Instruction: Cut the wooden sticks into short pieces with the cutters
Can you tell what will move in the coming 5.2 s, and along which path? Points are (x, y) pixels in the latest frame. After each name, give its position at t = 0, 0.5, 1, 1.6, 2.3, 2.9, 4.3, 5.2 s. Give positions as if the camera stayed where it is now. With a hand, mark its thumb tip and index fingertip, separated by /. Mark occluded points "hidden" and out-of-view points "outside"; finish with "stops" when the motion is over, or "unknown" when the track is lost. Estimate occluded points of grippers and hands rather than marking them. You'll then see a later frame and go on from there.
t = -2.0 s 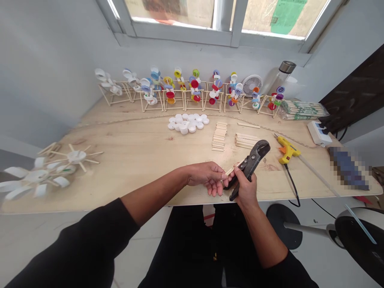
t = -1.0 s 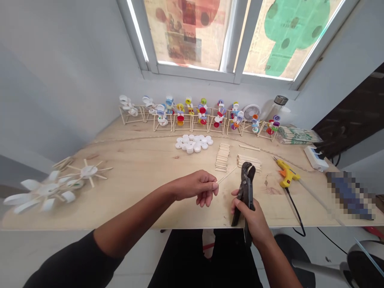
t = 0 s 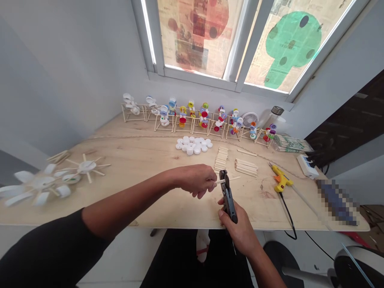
black cutters: (228, 196) (228, 197) (228, 196) (229, 195) (228, 194) (225, 190) (227, 188) (222, 188)
left hand: (214, 188)/(209, 195) (216, 188)/(209, 194) (214, 186)/(210, 192) (214, 185)/(209, 191) (213, 185)/(210, 191) (212, 179)/(208, 186) (214, 172)/(211, 178) (213, 177)/(215, 178)
right hand: (221, 211)/(219, 205) (220, 210)/(218, 207) (220, 209)/(218, 206) (220, 208)/(219, 204) (220, 206)/(219, 207) (219, 201)/(220, 206) stops

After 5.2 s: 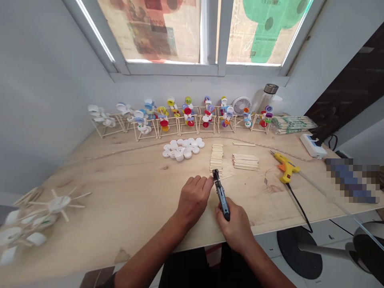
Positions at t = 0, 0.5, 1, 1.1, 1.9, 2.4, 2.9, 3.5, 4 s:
black cutters: (221, 194) (220, 196) (221, 199) (220, 199) (219, 207) (219, 209) (219, 207) (219, 208) (216, 200)
thin wooden stick: (221, 178) (219, 181) (221, 182) (221, 183) (220, 191) (219, 194) (220, 191) (219, 192) (216, 185)
left hand: (208, 185)/(211, 184) (205, 187)/(206, 188) (203, 190)/(207, 192) (204, 190)/(208, 192) (212, 198)/(210, 208) (212, 201)/(211, 212) (211, 198)/(210, 205) (210, 199)/(209, 209) (207, 191)/(206, 199)
right hand: (218, 209)/(218, 212) (216, 217)/(214, 213) (219, 219)/(217, 213) (219, 221)/(218, 214) (222, 227)/(220, 219) (222, 227)/(220, 222) (221, 223)/(223, 223) (220, 226)/(222, 223) (218, 215)/(221, 216)

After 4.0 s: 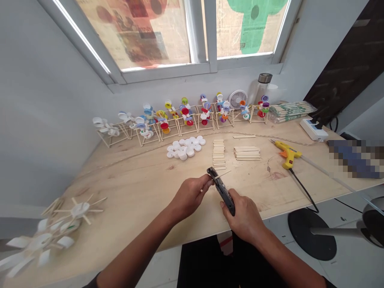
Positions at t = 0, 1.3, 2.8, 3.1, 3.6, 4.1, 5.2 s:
black cutters: (221, 190) (239, 181) (263, 188) (263, 188) (267, 190) stops
thin wooden stick: (219, 176) (216, 176) (221, 170) (221, 166) hidden hidden hidden
thin wooden stick: hidden hidden hidden hidden hidden (251, 158) (252, 196)
left hand: (211, 182)/(211, 190) (217, 179)/(217, 183) (216, 174)/(217, 172) (217, 172)/(216, 170) (231, 169)/(232, 166) (245, 165)/(245, 162) (236, 200)/(235, 202)
right hand: (225, 204)/(227, 205) (234, 193)/(232, 193) (255, 195)/(251, 194) (255, 195)/(252, 195) (259, 195)/(254, 195) (260, 196)/(256, 195) (254, 192)/(255, 194)

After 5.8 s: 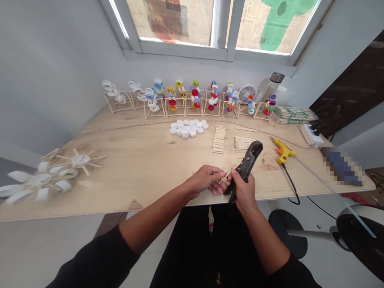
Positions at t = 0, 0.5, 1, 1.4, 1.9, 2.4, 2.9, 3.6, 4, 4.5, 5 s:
black cutters: (247, 166) (246, 168) (246, 168) (246, 169) (250, 174) (252, 185) (239, 190) (232, 191) (231, 191) stops
thin wooden stick: (229, 174) (231, 172) (232, 173) (230, 174) (222, 167) (221, 167) (228, 169) (230, 176) (230, 176) (233, 178) (234, 176)
left hand: (230, 174)/(228, 184) (231, 175)/(229, 183) (231, 176)/(229, 184) (228, 176)/(228, 184) (223, 169)/(222, 177) (220, 170)/(218, 180) (220, 177)/(217, 186) (220, 179)/(217, 190) (220, 181)/(218, 191) (221, 182)/(219, 191) (224, 179)/(221, 187)
right hand: (232, 169)/(232, 174) (232, 169)/(233, 172) (233, 169)/(233, 172) (233, 169)/(233, 172) (239, 174)/(237, 169) (240, 189)/(237, 185) (230, 205)/(228, 198) (225, 207)/(222, 199) (224, 206)/(222, 200) (225, 205)/(225, 206) (226, 203)/(227, 206)

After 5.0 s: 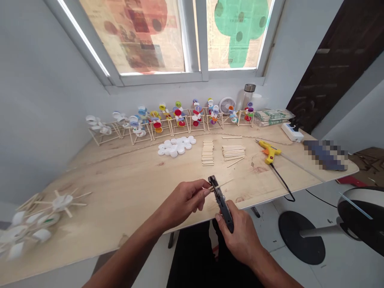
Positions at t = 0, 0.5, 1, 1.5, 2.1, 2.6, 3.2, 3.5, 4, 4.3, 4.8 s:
black cutters: (221, 203) (219, 198) (212, 187) (212, 187) (214, 182) (211, 188) (212, 192) (213, 193) (215, 196) stops
thin wooden stick: (220, 186) (220, 179) (213, 170) (213, 169) (209, 168) (208, 173) (211, 175) (211, 175) (214, 178) (212, 178) (211, 178)
left hand: (210, 190)/(210, 199) (205, 190)/(209, 185) (198, 179)/(202, 177) (199, 175)/(204, 172) (190, 172)/(190, 176) (199, 180)/(201, 181) (200, 182)/(199, 180) (199, 182)/(202, 179) (201, 184)/(201, 191) (203, 184)/(202, 193) (204, 183)/(204, 195)
right hand: (219, 215)/(222, 218) (216, 210)/(219, 215) (210, 198)/(213, 200) (209, 195)/(212, 198) (211, 195)/(212, 198) (207, 203)/(207, 205) (209, 209)/(208, 207) (210, 210)/(209, 208) (212, 213)/(210, 210) (213, 212)/(213, 210) (214, 210)/(214, 208)

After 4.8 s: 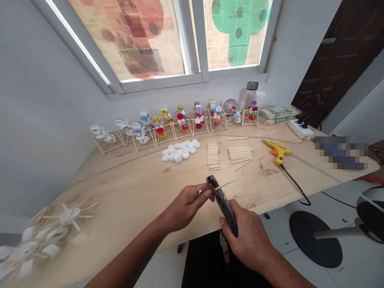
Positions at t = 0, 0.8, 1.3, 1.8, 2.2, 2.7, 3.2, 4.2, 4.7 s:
left hand: (213, 192)/(215, 206) (209, 194)/(212, 198) (210, 190)/(212, 197) (212, 191)/(214, 204) (208, 192)/(211, 194) (211, 194)/(214, 205) (210, 192)/(213, 199) (210, 194)/(213, 201) (208, 193)/(210, 196)

